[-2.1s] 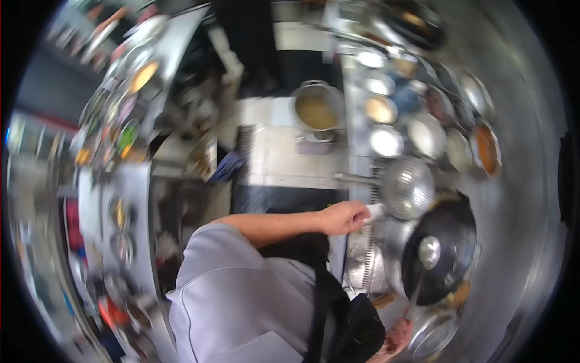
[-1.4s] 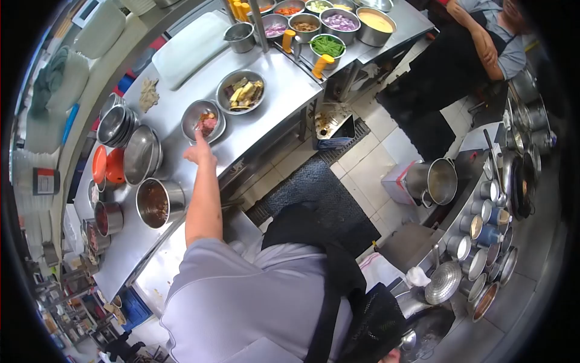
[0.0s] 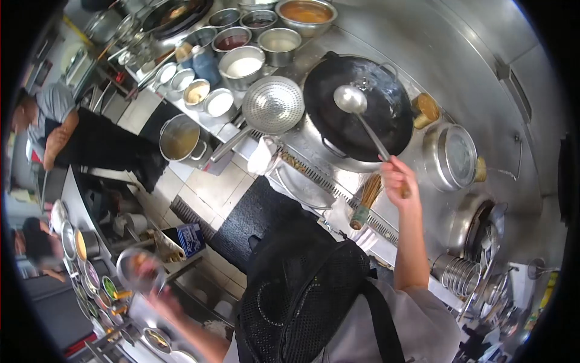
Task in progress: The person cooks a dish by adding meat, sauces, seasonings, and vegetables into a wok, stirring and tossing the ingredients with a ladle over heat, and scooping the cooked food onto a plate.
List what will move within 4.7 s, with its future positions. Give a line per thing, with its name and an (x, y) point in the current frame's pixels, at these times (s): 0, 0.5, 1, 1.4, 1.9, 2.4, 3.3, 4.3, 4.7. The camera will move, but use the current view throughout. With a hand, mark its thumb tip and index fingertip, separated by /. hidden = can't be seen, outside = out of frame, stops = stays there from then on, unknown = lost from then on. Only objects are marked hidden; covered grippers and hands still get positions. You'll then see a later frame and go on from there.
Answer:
long steel ladle: (372, 134) (402, 152) (415, 155) (410, 139) (377, 139) (378, 125) (384, 126) (363, 128) (375, 120)
small steel bowl: (141, 270) (358, 93) (368, 95) (351, 77) (257, 110) (272, 105) stops
minced meat with seasonings: (143, 267) (247, 192) (368, 112) (365, 111) (351, 115) (355, 113) (358, 102) (344, 99) (350, 102)
left hand: (151, 290)/(147, 287) (343, 97)/(344, 89) (354, 98)/(361, 88) (337, 88)/(334, 81) (257, 123)/(254, 123) (260, 114)/(241, 113) (334, 164)/(345, 153) (328, 164)/(340, 152) (326, 164)/(340, 152)
right hand: (395, 156)/(389, 157) (426, 209)/(424, 185) (432, 210)/(434, 192) (423, 199)/(428, 179) (385, 172)/(383, 165) (387, 174)/(392, 155) (388, 170)/(395, 155) (366, 163)/(371, 157) (367, 164)/(377, 153)

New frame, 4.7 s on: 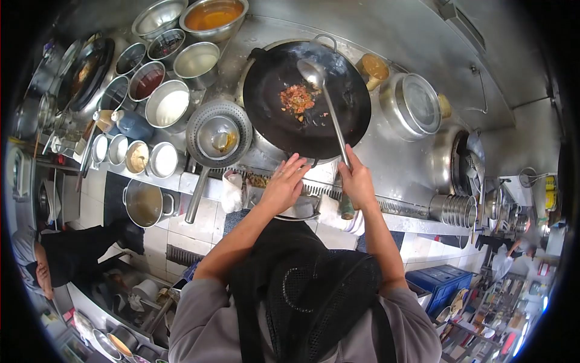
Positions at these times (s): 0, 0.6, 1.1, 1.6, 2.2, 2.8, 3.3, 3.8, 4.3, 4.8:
long steel ladle: (332, 114) (354, 166) (327, 127) (311, 126) (314, 118) (337, 143) (344, 143) (346, 110) (341, 135) (337, 106)
minced meat with seasonings: (296, 100) (292, 105) (296, 104) (289, 101) (291, 98) (287, 95) (293, 98) (306, 102) stops
right hand: (339, 165)/(346, 148) (398, 219)/(394, 192) (337, 172)/(341, 158) (319, 167)/(324, 155) (324, 169)/(331, 148) (364, 198)/(362, 172) (378, 193)/(376, 171) (362, 157)/(365, 141) (362, 179)/(359, 164) (350, 154)/(355, 136)

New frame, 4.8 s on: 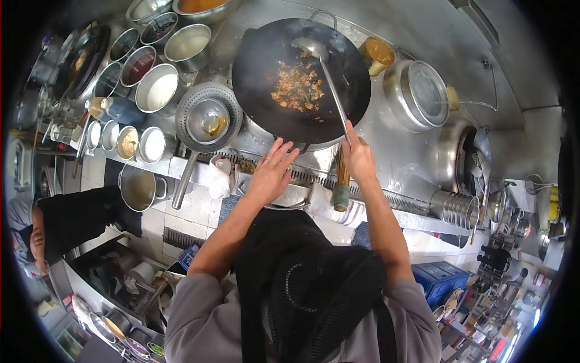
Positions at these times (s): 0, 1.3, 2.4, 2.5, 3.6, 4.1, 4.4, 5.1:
long steel ladle: (332, 89) (354, 117) (146, 42) (146, 43) (326, 76) (367, 156) (325, 101) (360, 107)
minced meat with seasonings: (297, 88) (300, 92) (234, 66) (234, 66) (295, 86) (296, 92) (294, 83) (305, 88)
left hand: (287, 173)/(297, 151) (290, 172)/(300, 150) (180, 164)/(178, 147) (179, 162)/(177, 144) (268, 171)/(269, 148) (293, 175)/(297, 144) (296, 176)/(297, 144) (300, 176)/(298, 145)
right hand: (344, 142)/(351, 123) (380, 181)/(382, 159) (153, 65)/(167, 48) (152, 66)/(166, 48) (342, 134)/(346, 110) (420, 212)/(410, 186) (348, 150)/(345, 127) (374, 158)/(375, 139)

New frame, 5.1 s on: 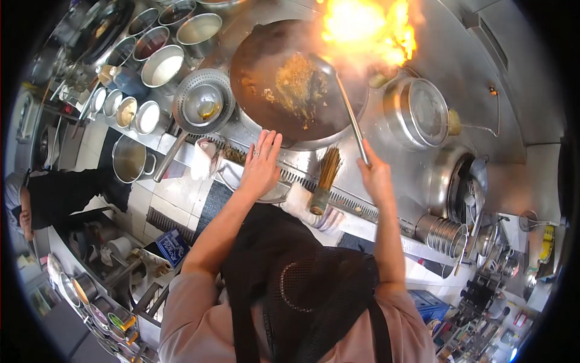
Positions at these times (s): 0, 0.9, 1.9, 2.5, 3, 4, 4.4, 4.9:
long steel ladle: (348, 109) (317, 117) (345, 140) (304, 116) (305, 123) (171, 147) (118, 177) (128, 176)
small steel bowl: (203, 103) (203, 103) (203, 103) (206, 103) (190, 108) (106, 209) (94, 220) (100, 226)
minced meat with seasonings: (297, 84) (288, 94) (295, 88) (282, 94) (285, 94) (293, 87) stops
left hand: (277, 168)/(278, 136) (279, 169)/(278, 136) (200, 143)/(193, 131) (197, 117)/(190, 116) (182, 129)/(176, 129) (111, 225)/(113, 228) (100, 234)/(102, 237) (106, 239)/(108, 242)
right hand: (356, 163)/(359, 143) (336, 159)/(336, 144) (391, 204)/(385, 179) (312, 170)/(320, 156) (318, 182)/(323, 161) (199, 229)/(204, 200) (130, 202)/(134, 186) (135, 193)/(140, 179)

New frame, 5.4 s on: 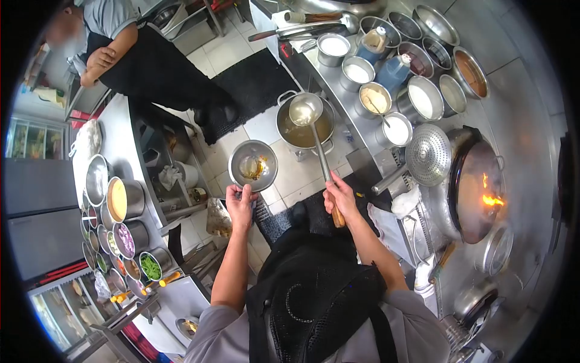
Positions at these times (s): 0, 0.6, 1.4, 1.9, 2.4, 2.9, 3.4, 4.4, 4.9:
long steel ladle: (319, 152) (411, 196) (498, 264) (478, 265) (508, 214) (505, 170) (433, 62) (445, 58) (497, 241)
small steel bowl: (253, 166) (343, 132) (492, 194) (471, 190) (238, 350) hidden hidden hidden hidden
dark sauce bottle with white cap: (394, 72) (394, 72) (394, 72) (394, 72) (394, 72) (394, 72) (394, 72) (406, 61) (453, 145)
left hand: (246, 184)/(243, 189) (333, 142)/(325, 145) (486, 199)/(485, 196) (458, 205)/(456, 204) (252, 332)/(250, 337) (247, 325)/(250, 324) (402, 103)/(390, 71) (430, 74)/(403, 44) (476, 164)/(471, 135)
right hand: (327, 183)/(330, 171) (426, 252)/(420, 225) (474, 299)/(484, 288) (463, 288)/(472, 279) (490, 244)/(499, 233) (492, 203)/(498, 188) (440, 83)/(438, 73) (459, 94)/(453, 83) (474, 280)/(485, 268)

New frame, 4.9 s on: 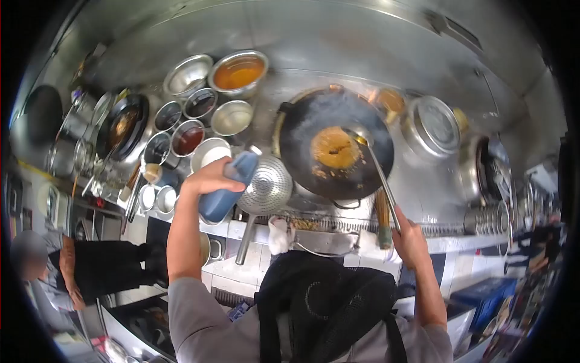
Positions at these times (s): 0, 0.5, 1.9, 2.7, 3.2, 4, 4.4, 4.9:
long steel ladle: (378, 172) (394, 180) (167, 127) (330, 154) (363, 183) (354, 170) (344, 171) (348, 175)
dark sauce bottle with white cap: (227, 187) (261, 178) (179, 174) stops
dark sauce bottle with brown-stained top: hidden hidden (155, 177) (130, 174) (268, 169) (146, 202) (141, 180) (152, 175)
minced meat with seasonings: (334, 149) (334, 149) (334, 149) (334, 149) (334, 149) (321, 152) (329, 147) (324, 148)
left hand: (240, 186)/(233, 158) (276, 189)/(263, 158) (165, 179)/(139, 177) (136, 167)/(116, 171) (280, 175)/(278, 146) (155, 196)/(129, 194) (148, 172)/(128, 179) (163, 169)/(145, 173)
right hand: (392, 233)/(395, 208) (413, 239)/(413, 218) (172, 140)/(181, 127) (336, 207)/(346, 188) (380, 238)/(383, 220) (368, 213)/(369, 192) (346, 221)/(354, 203) (353, 224)/(362, 202)

